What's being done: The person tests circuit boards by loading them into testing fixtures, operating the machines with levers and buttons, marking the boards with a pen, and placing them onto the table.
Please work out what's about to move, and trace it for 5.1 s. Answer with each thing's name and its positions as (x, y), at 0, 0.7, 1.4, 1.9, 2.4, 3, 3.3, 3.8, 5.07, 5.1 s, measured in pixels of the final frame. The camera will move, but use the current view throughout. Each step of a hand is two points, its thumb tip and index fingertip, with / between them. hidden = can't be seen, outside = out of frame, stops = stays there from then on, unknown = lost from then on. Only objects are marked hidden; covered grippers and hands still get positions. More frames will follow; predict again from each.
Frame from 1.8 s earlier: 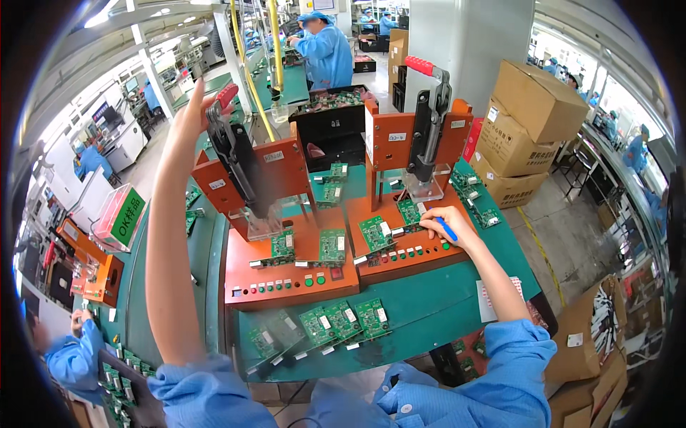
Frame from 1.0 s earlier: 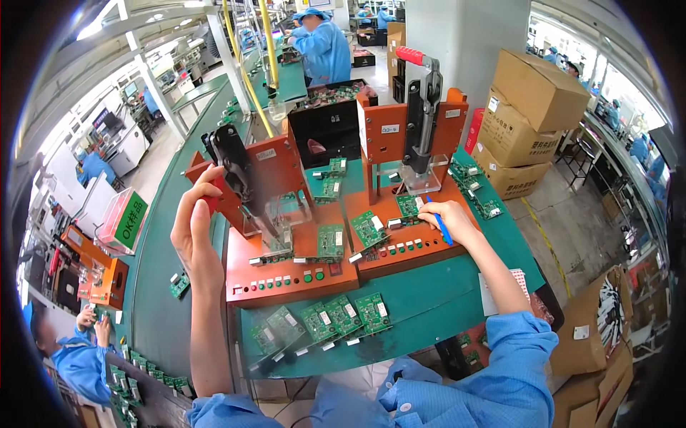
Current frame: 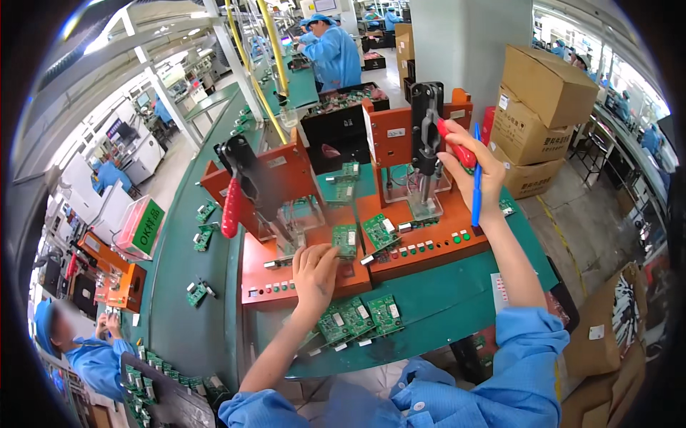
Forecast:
blue pen: (477, 182) (481, 248) (420, 212) (400, 220) (415, 222) (454, 261) (441, 281) (424, 333) (368, 337) (385, 322)
green circuit board: (344, 241) (344, 241) (356, 237) (354, 237) (350, 239) outside hidden hidden hidden hidden
green circuit board: (198, 293) (198, 293) (198, 293) (198, 293) (198, 293) (198, 293) (198, 293) (198, 293) (287, 330) (289, 330)
green circuit board: (281, 339) (281, 339) (281, 339) (281, 339) (281, 339) (281, 339) (281, 339) (281, 339) (322, 326) (323, 324)
green circuit board: (301, 327) (301, 327) (301, 327) (301, 327) (301, 327) (301, 327) (301, 327) (301, 327) (347, 320) (353, 321)
left hand: (338, 265)/(338, 255) (352, 280)/(345, 264) (376, 264)/(371, 253) (377, 263)/(373, 254) (372, 264)/(367, 250) outside outside (198, 300)/(181, 306) (294, 353)/(293, 337) (301, 347)/(298, 328)
right hand: (445, 157)/(449, 141) (469, 229)/(471, 220) (392, 200)/(400, 218) (369, 211)/(379, 227) (384, 205)/(383, 219) (431, 247)/(427, 257) (418, 271)/(413, 272) (404, 338)/(407, 324) (353, 332)/(356, 326) (370, 317)/(371, 310)

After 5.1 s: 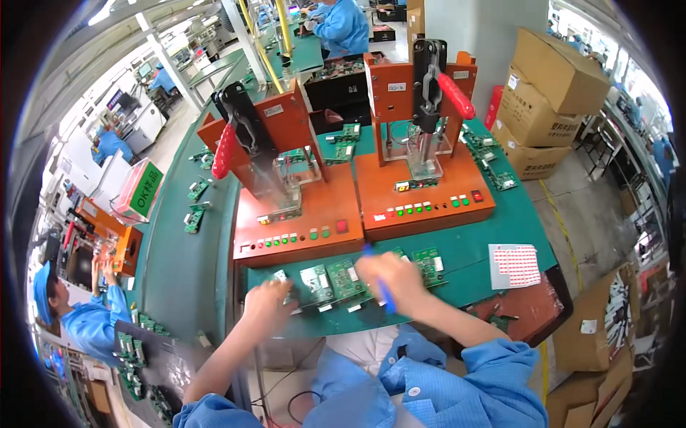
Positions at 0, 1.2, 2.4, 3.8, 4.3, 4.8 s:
blue pen: (381, 282) (463, 238) (464, 237) (434, 188) stops
left hand: (293, 305)/(291, 285) (345, 263)/(314, 235) (346, 261)/(317, 233) (273, 223)/(277, 203) stops
right hand: (366, 276)/(367, 269) (456, 226)/(459, 210) (456, 225)/(459, 209) (416, 187)/(427, 170) stops

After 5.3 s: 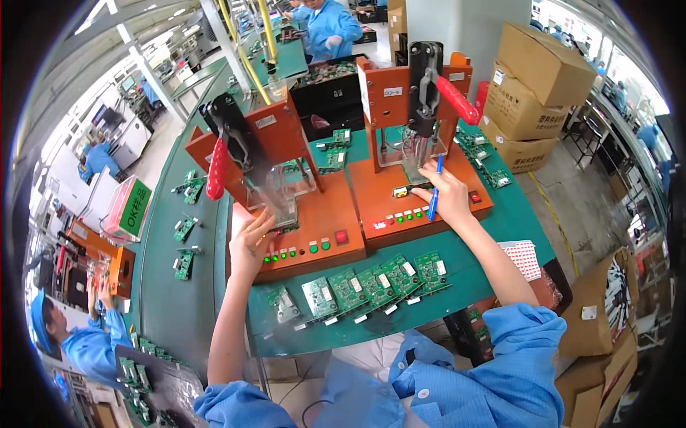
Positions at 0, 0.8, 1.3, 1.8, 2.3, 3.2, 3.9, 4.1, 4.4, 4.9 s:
left hand: (270, 237)/(272, 216) (276, 241)/(274, 216) (274, 241)/(274, 214) (273, 239)/(273, 215) (272, 238)/(273, 215) (297, 244)/(285, 218) (332, 261)/(333, 239) (334, 270)/(335, 243) (338, 265)/(331, 240) (341, 264)/(336, 244)
right hand: (416, 190)/(424, 170) (425, 193)/(426, 169) (428, 192)/(427, 169) (433, 188)/(427, 168) (430, 191)/(426, 169) (428, 189)/(429, 168) (416, 191)/(418, 171) (417, 189)/(419, 170) (415, 189)/(418, 170) (424, 190)/(427, 170)

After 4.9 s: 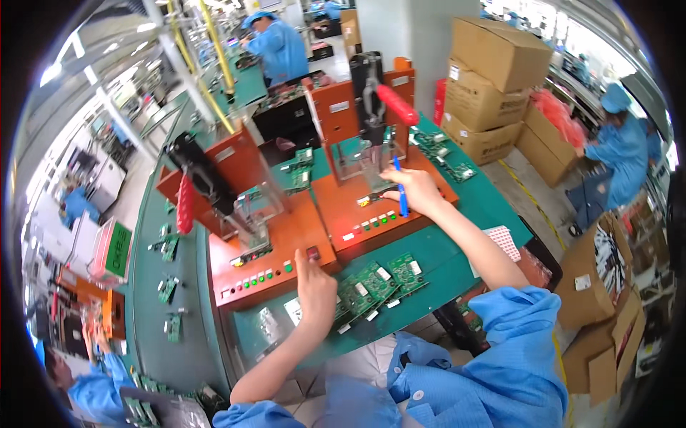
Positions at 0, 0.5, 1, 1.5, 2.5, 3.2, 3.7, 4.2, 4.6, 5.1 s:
blue pen: (401, 188) (404, 190) (388, 192) (390, 188) (393, 189) (443, 210) (402, 171) (347, 34) (436, 163) (392, 195)
red-handled fixture lever: (397, 105) (397, 105) (397, 105) (397, 105) (397, 105) (397, 105) (397, 105) (344, 37) stops
green circuit board: (379, 186) (379, 186) (379, 186) (379, 186) (379, 186) (379, 186) (379, 186) (386, 179) (391, 181) (347, 209)
left hand: (316, 280)/(308, 262) (318, 281)/(310, 263) (317, 278)/(297, 258) (473, 360)/(494, 323) (482, 369)/(520, 304) (299, 259)/(294, 246) (334, 236)/(328, 215) (351, 213)/(345, 200) (348, 206)/(346, 199) (338, 246)/(332, 237)
right hand: (385, 197)/(385, 177) (384, 197)/(383, 177) (375, 197)/(374, 177) (372, 196)/(371, 176) (379, 197)/(378, 176) (424, 202)/(426, 187) (379, 154)/(395, 110) (346, 25)/(358, 33) (429, 130)/(407, 136) (362, 179)/(362, 200)

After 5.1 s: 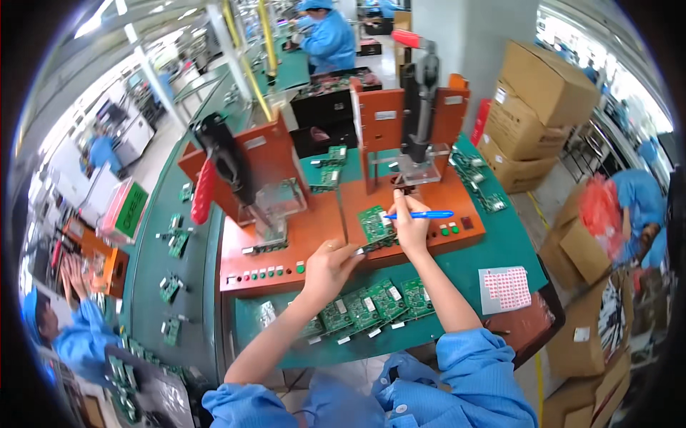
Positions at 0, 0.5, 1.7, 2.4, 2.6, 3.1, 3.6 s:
blue pen: (422, 215) (426, 216) (369, 307) (480, 294) (482, 298) (507, 295) (528, 122)
green circuit board: (171, 331) (171, 331) (171, 331) (213, 312) (350, 251) (410, 199) (407, 201)
left hand: (358, 256)/(353, 246) (360, 260)/(355, 249) (134, 370)/(136, 377) (200, 325)/(194, 317) (308, 284)/(308, 269) (395, 220)/(394, 217) (399, 230)/(399, 204)
right hand: (395, 193)/(392, 214) (400, 193)/(396, 214) (335, 304)/(334, 308) (465, 275)/(453, 280) (462, 279)/(450, 283) (496, 272)/(480, 280) (499, 70)/(480, 79)

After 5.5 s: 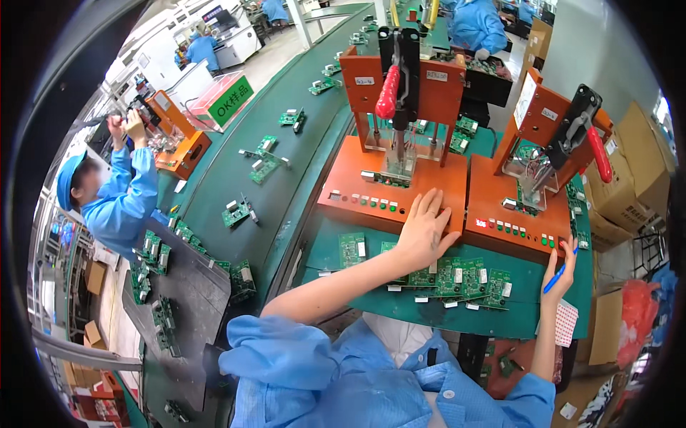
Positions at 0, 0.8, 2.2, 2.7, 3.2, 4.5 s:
blue pen: (558, 273) (377, 300) (398, 296) (495, 288) (535, 274) (516, 259)
green circuit board: (353, 248) (353, 248) (402, 256) (409, 278) stops
green circuit board: (236, 213) (252, 202) (321, 221) (358, 248) (352, 247) (352, 247)
left hand: (452, 231)/(446, 206) (252, 184)/(251, 188) (313, 244)/(302, 230) (347, 268)/(349, 248) (418, 252)/(415, 210) (407, 244)/(406, 204)
right hand: (558, 253)/(565, 243) (365, 299)/(366, 279) (391, 290)/(395, 279) (483, 271)/(491, 260) (534, 261)/(540, 250) (517, 257)/(528, 240)

